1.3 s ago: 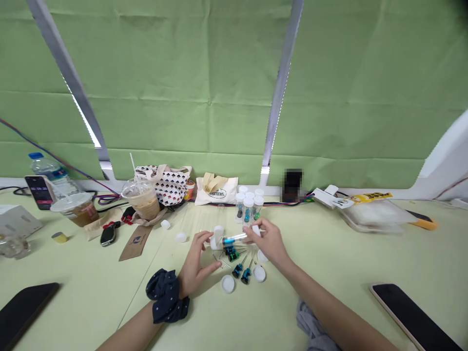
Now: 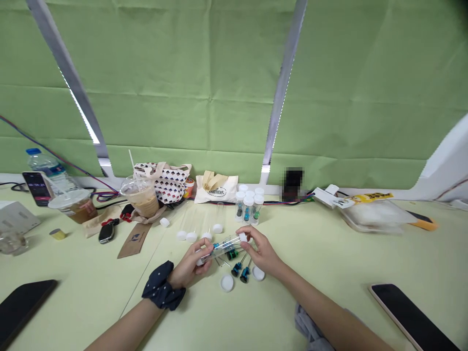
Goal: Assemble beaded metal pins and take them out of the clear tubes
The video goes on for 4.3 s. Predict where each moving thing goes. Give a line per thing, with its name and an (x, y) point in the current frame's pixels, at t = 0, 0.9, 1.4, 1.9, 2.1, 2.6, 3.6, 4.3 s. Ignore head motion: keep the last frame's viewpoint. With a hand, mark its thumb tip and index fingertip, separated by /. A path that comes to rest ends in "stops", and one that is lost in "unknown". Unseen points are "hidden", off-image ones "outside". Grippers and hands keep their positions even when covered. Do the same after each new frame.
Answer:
clear tube with white end cap: (221, 249) (220, 251) (197, 244) (203, 237) (202, 233) (202, 238) hidden hidden
clear tube with white end cap: (257, 208) (257, 208) (257, 208) (257, 208) (257, 208) (258, 209) (230, 242) (215, 243)
white tube cap: (243, 238) (248, 244) (250, 248) (251, 244) (253, 245) (253, 245) hidden hidden
white tube cap: (259, 199) (259, 199) (259, 199) (259, 199) (259, 199) (260, 200) (252, 232) (246, 234)
blue beaded metal pins: (218, 250) (217, 251) (224, 250) (229, 249) (229, 249) (229, 249) hidden hidden
green beaded metal pins: (255, 215) (255, 215) (255, 215) (255, 215) (255, 215) (256, 215) (225, 244) (208, 244)
left hand: (213, 244)/(209, 252) (211, 242)/(212, 251) (195, 236)/(194, 242) (197, 239)/(192, 234) (197, 239)/(193, 233) (197, 240)/(192, 231) (218, 260)/(216, 236) (205, 236)/(208, 244)
right hand: (243, 240)/(238, 234) (237, 255)/(231, 245) (237, 255)/(241, 251) (248, 235)/(252, 236) (263, 219)/(263, 207) (261, 219)/(259, 200) (242, 231)/(252, 231) (243, 239)/(243, 232)

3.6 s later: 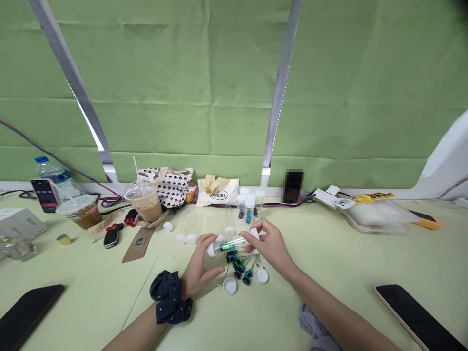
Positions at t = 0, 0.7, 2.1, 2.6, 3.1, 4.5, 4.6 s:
clear tube with white end cap: (233, 244) (218, 245) (208, 245) (194, 229) (201, 225) hidden hidden
clear tube with white end cap: (249, 212) (249, 212) (249, 212) (249, 212) (253, 214) (224, 251) (217, 245)
white tube cap: (254, 234) (248, 236) (251, 253) (254, 248) (254, 248) hidden hidden
white tube cap: (250, 203) (250, 203) (250, 203) (250, 203) (256, 211) (245, 239) (246, 236)
green beaded metal pins: (227, 247) (211, 247) (234, 252) hidden hidden hidden hidden
blue beaded metal pins: (249, 218) (249, 218) (249, 218) (249, 218) (250, 220) (221, 253) (215, 246)
left hand: (221, 263)/(218, 238) (208, 239)/(211, 247) (207, 243)/(203, 239) (195, 235)/(190, 226) (201, 238)/(201, 224) (215, 245)/(218, 254) (208, 239)/(210, 249)
right hand: (244, 233)/(254, 233) (245, 241)/(245, 234) (239, 261)/(248, 263) (252, 231)/(250, 223) (254, 221)/(252, 212) (243, 240)/(242, 240) (245, 239)/(244, 232)

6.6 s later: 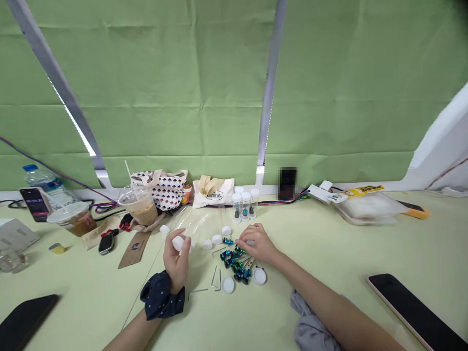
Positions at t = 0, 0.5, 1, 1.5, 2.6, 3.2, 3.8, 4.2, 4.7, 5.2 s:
clear tube with white end cap: (246, 205) (246, 205) (252, 212) (223, 250) (214, 249) (217, 249) (216, 253) (213, 251) (198, 248) (194, 229)
white tube cap: (246, 196) (246, 196) (256, 210) (242, 237) (234, 242) (243, 242) (247, 246) (250, 248) stops
blue beaded metal pins: (245, 212) (245, 212) (232, 230) (218, 252) (209, 250) (210, 252) (219, 252) (223, 252) (231, 253) hidden
left hand: (191, 238)/(186, 229) (198, 238)/(198, 227) (204, 242)/(201, 228) (215, 260)/(213, 251) (205, 243)/(207, 251) (205, 242)/(205, 257) (211, 248)/(209, 253) (206, 247)/(207, 248) (193, 243)/(194, 243) (196, 238)/(194, 227)
right hand: (237, 240)/(243, 248) (250, 215)/(249, 197) (252, 213)/(252, 205) (233, 234)/(242, 243) (232, 247)/(228, 238) (241, 249)/(238, 240) (241, 251)/(233, 252) (239, 261)/(235, 257) (245, 259)/(247, 260) (242, 250)/(250, 258)

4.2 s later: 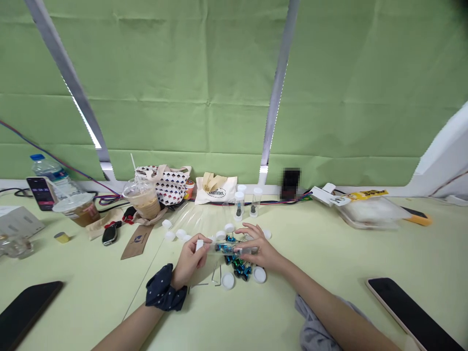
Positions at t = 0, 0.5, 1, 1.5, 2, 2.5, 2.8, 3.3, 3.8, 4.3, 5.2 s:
clear tube with white end cap: (214, 247) (200, 243) (196, 224) hidden hidden hidden hidden hidden hidden hidden hidden
clear tube with white end cap: (239, 205) (239, 205) (239, 205) (239, 205) (253, 216) (230, 249) (228, 250) (223, 250) (219, 248) (215, 246) (199, 229)
white tube cap: (239, 196) (239, 196) (239, 196) (239, 196) (263, 215) (249, 240) (248, 242) (243, 238) (247, 239) hidden hidden
gray beaded metal pins: (238, 212) (238, 212) (238, 212) (238, 212) (245, 218) (223, 253) (221, 253) (218, 253) (214, 250) (221, 245) hidden
left hand: (208, 242)/(208, 243) (195, 238)/(196, 238) (199, 233)/(197, 222) (198, 233)/(201, 220) (209, 239)/(206, 221) (223, 260)/(220, 250) (224, 258)/(221, 255) (216, 245)/(217, 261) (212, 240)/(217, 252) (214, 244)/(209, 247) (196, 237)/(194, 228)
right hand: (240, 258)/(236, 253) (246, 257)/(247, 257) (243, 247)/(251, 256) (241, 210)/(240, 193) (253, 213)/(261, 213) (240, 231)/(250, 239) (242, 232)/(250, 240) (241, 240)/(244, 240) (244, 242)/(238, 235) (237, 254)/(233, 247) (252, 222)/(251, 227)

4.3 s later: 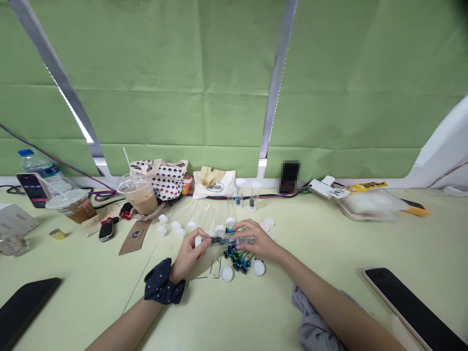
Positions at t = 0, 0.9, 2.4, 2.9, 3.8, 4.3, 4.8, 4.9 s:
clear tube with white end cap: (213, 241) (196, 224) hidden hidden hidden hidden hidden hidden
clear tube with white end cap: (254, 194) (254, 194) (223, 244) (221, 243) (216, 243) (213, 245) (212, 244) (209, 243)
white tube cap: (256, 184) (256, 184) hidden (245, 229) hidden hidden hidden hidden
black beaded metal pins: (252, 203) (252, 203) (217, 248) (214, 245) (206, 246) (210, 246) (212, 244) (219, 242)
left hand: (212, 239)/(207, 241) (194, 232)/(191, 223) (217, 253)/(213, 247) (211, 240)/(207, 257) (205, 234)/(202, 256) (206, 236)/(200, 260) (201, 235)/(196, 258) (197, 235)/(191, 256)
right hand: (235, 248)/(231, 241) (250, 216)/(250, 220) (241, 221)/(251, 233) (240, 228)/(242, 231) (236, 246)/(223, 244) (245, 240)/(225, 244) (251, 242)/(228, 243) (252, 241)/(233, 245)

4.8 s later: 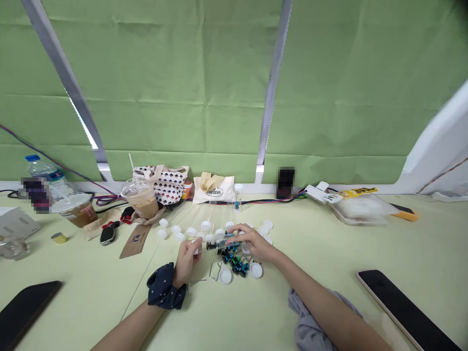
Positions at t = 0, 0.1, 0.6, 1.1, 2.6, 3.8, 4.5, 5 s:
clear tube with white end cap: (212, 246) (209, 245) (201, 219) (207, 214) hidden hidden hidden hidden
clear tube with white end cap: (238, 197) (238, 197) (238, 197) (238, 197) (213, 234) (204, 245) (200, 238) (207, 240)
white tube cap: (238, 186) (238, 186) (238, 186) (238, 186) (240, 226) (232, 261) (236, 244) (231, 257)
blue beaded metal pins: (237, 205) (237, 205) (237, 205) (237, 205) (201, 242) (199, 247) (195, 239) (204, 241)
left hand: (201, 237)/(196, 259) (197, 237)/(192, 258) (196, 234)/(196, 236) (203, 231)/(200, 218) (201, 232)/(206, 248) (199, 233)/(193, 238) (190, 225)/(186, 236) (201, 225)/(196, 237)
right hand: (249, 244)/(227, 245) (251, 244)/(232, 247) (252, 234)/(243, 239) (254, 199)/(249, 202) (238, 230)/(237, 224) (230, 268)/(216, 253) (233, 246)/(227, 240) (228, 266)/(214, 245)

